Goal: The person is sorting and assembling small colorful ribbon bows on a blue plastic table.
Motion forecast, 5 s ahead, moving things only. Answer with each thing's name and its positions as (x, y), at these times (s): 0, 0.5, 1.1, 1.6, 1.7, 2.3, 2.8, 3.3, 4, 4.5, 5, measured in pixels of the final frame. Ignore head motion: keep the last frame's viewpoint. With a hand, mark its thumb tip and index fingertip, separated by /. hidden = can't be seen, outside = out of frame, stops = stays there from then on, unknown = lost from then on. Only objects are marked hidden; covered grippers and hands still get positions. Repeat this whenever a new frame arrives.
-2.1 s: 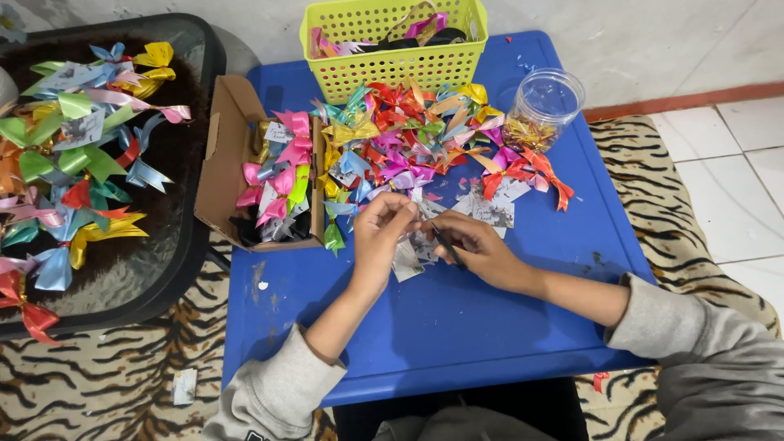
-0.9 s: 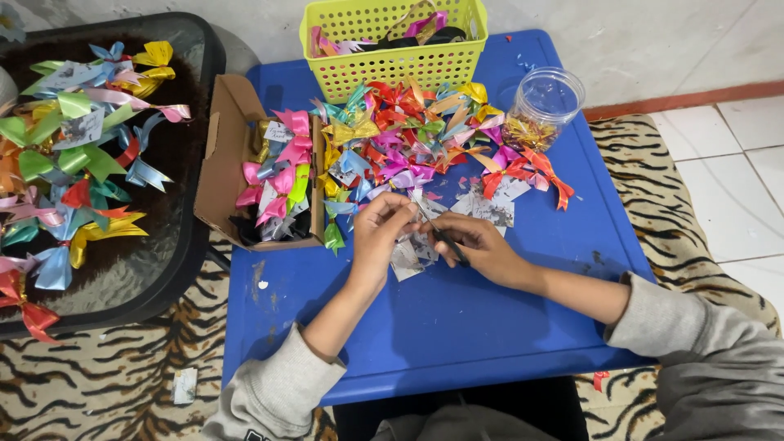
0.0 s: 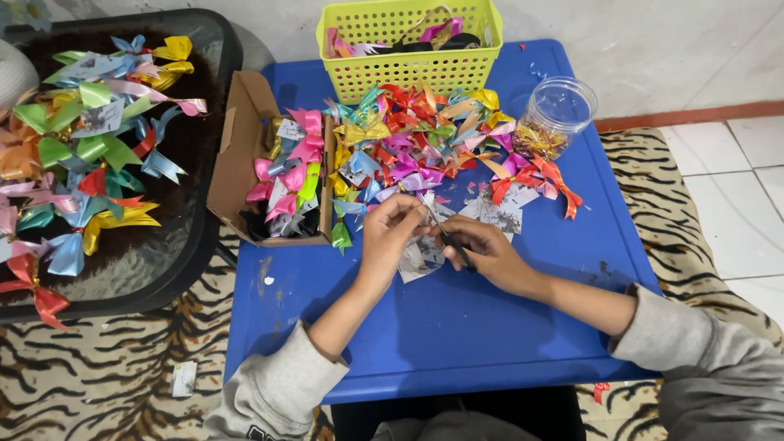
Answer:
black-handled scissors: (447, 238) (447, 238) (450, 239) (449, 238) (449, 238) (450, 238) (452, 237) (453, 237) (453, 236) (459, 237) (434, 316)
sheer white ribbon: (421, 233) (423, 236) (423, 237) (423, 236) (423, 238) (423, 244) (424, 246) (424, 248) (420, 250) (411, 238) (405, 201)
left hand: (427, 211)/(427, 209) (427, 213)/(427, 211) (428, 213)/(428, 213) (429, 214)/(430, 214) (426, 213)/(428, 215) (427, 213)/(427, 213) (428, 212)/(428, 213) (426, 212)/(427, 213) (421, 211)/(424, 214) (417, 201)/(419, 198) (401, 191)/(400, 196)
right hand: (444, 248)/(433, 236) (444, 249)/(432, 235) (445, 249)/(434, 238) (447, 247)/(436, 236) (447, 249)/(435, 236) (448, 248)/(435, 236) (450, 247)/(437, 238) (452, 246)/(440, 239) (452, 247)/(437, 239) (451, 258)/(438, 233) (437, 323)/(421, 300)

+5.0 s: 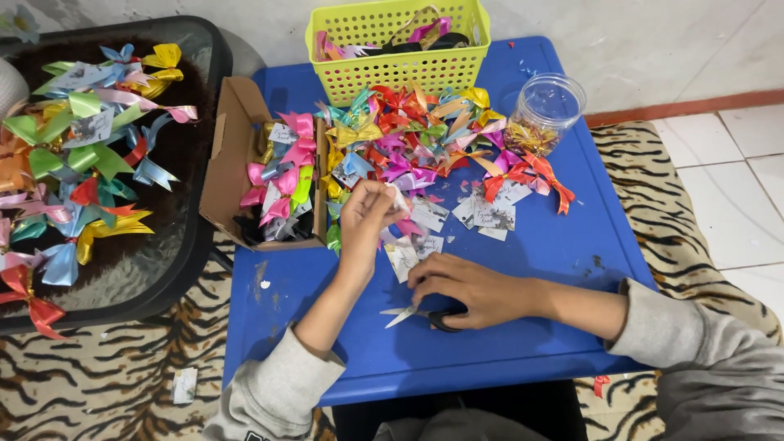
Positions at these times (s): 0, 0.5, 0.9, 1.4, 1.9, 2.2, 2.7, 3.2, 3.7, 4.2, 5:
sheer white ribbon: (396, 201) (401, 206) (410, 222) (430, 229) (444, 219) (440, 230) (442, 225) (427, 196) (433, 194) (435, 199) (435, 228)
left hand: (391, 190)/(390, 196) (409, 199)/(406, 192) (417, 207)/(417, 206) (445, 234)/(449, 233) (446, 243)/(459, 236) (446, 232)/(452, 204) (440, 232)/(435, 231) (399, 202)/(385, 218) (417, 208)/(394, 221) (413, 207)/(427, 186) (430, 221)/(446, 207)
right hand: (429, 322)/(413, 299) (433, 308)/(440, 310) (446, 320)/(444, 321) (464, 207)/(436, 234) (457, 226)/(451, 226) (452, 242)/(447, 248) (458, 216)/(452, 209) (469, 196)/(461, 188) (458, 215)/(453, 214) (457, 226)/(454, 222) (448, 238)/(445, 237)

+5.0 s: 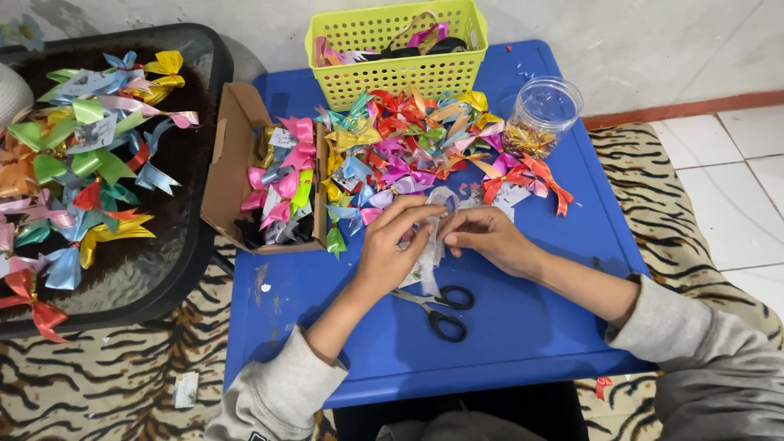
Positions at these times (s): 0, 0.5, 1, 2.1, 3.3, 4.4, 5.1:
left hand: (430, 223)/(445, 209) (435, 227)/(428, 175) (437, 225)/(434, 206) (435, 221)/(424, 222) (443, 235)/(442, 225) (443, 236)/(438, 230) (442, 231)/(438, 231)
right hand: (448, 240)/(445, 239) (448, 241)/(445, 238) (452, 226)/(448, 225) (447, 225)/(447, 228) (448, 232)/(449, 220) stops

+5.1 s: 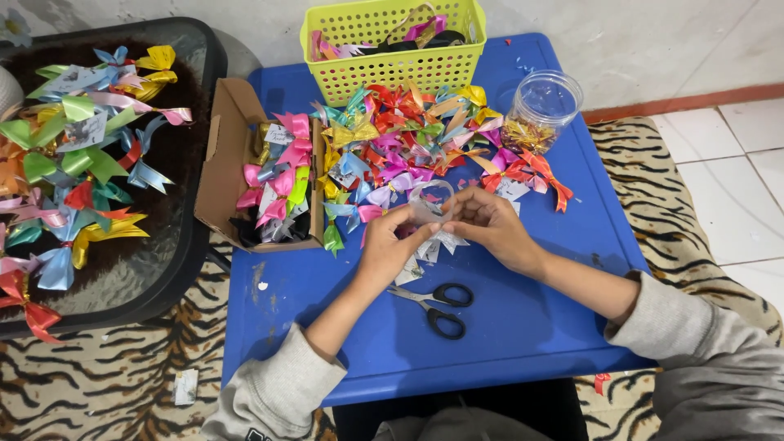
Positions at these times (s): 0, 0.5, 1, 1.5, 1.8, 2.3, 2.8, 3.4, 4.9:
right hand: (446, 229)/(446, 212) (485, 176)/(444, 200) (465, 201)/(459, 212) (465, 208)/(463, 215) (470, 190)/(466, 204) (448, 226)/(445, 223) (453, 220)/(449, 218) (457, 224)/(448, 220) (449, 229)/(446, 225)

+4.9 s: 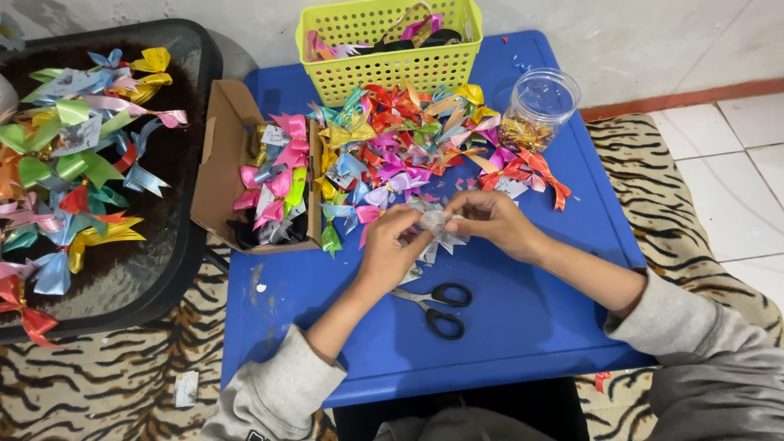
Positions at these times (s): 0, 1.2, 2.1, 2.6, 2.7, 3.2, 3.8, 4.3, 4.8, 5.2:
left hand: (433, 231)/(432, 228) (433, 229)/(427, 222) (447, 240)/(439, 230) (439, 232)/(431, 220) (439, 231)/(433, 220) (431, 229)/(430, 222) (437, 239)/(438, 232) stops
right hand: (447, 229)/(444, 224) (445, 216)/(453, 212) (442, 225)/(454, 222) (441, 233)/(444, 201) (444, 231)/(446, 195) (442, 234)/(441, 207) (441, 236)/(444, 228) (438, 235)/(438, 221) (461, 200)/(447, 220) (447, 220)/(448, 230)

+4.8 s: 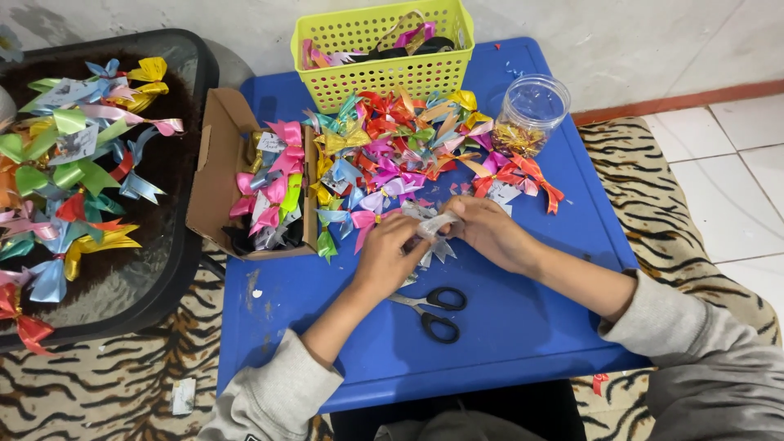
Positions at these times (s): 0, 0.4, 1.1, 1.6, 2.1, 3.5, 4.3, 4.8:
left hand: (429, 240)/(429, 231) (429, 239)/(434, 230) (428, 242)/(433, 231) (438, 251)/(438, 224) (427, 233)/(431, 229) (430, 229)/(428, 228) (423, 227)/(425, 225) (425, 223)/(426, 219)
right hand: (456, 200)/(442, 219) (441, 220)/(443, 229) (436, 233)/(435, 227) (442, 230)/(442, 221) (438, 233)/(439, 226) (439, 221)/(441, 220) (431, 243)/(433, 219) (431, 239)/(428, 215)

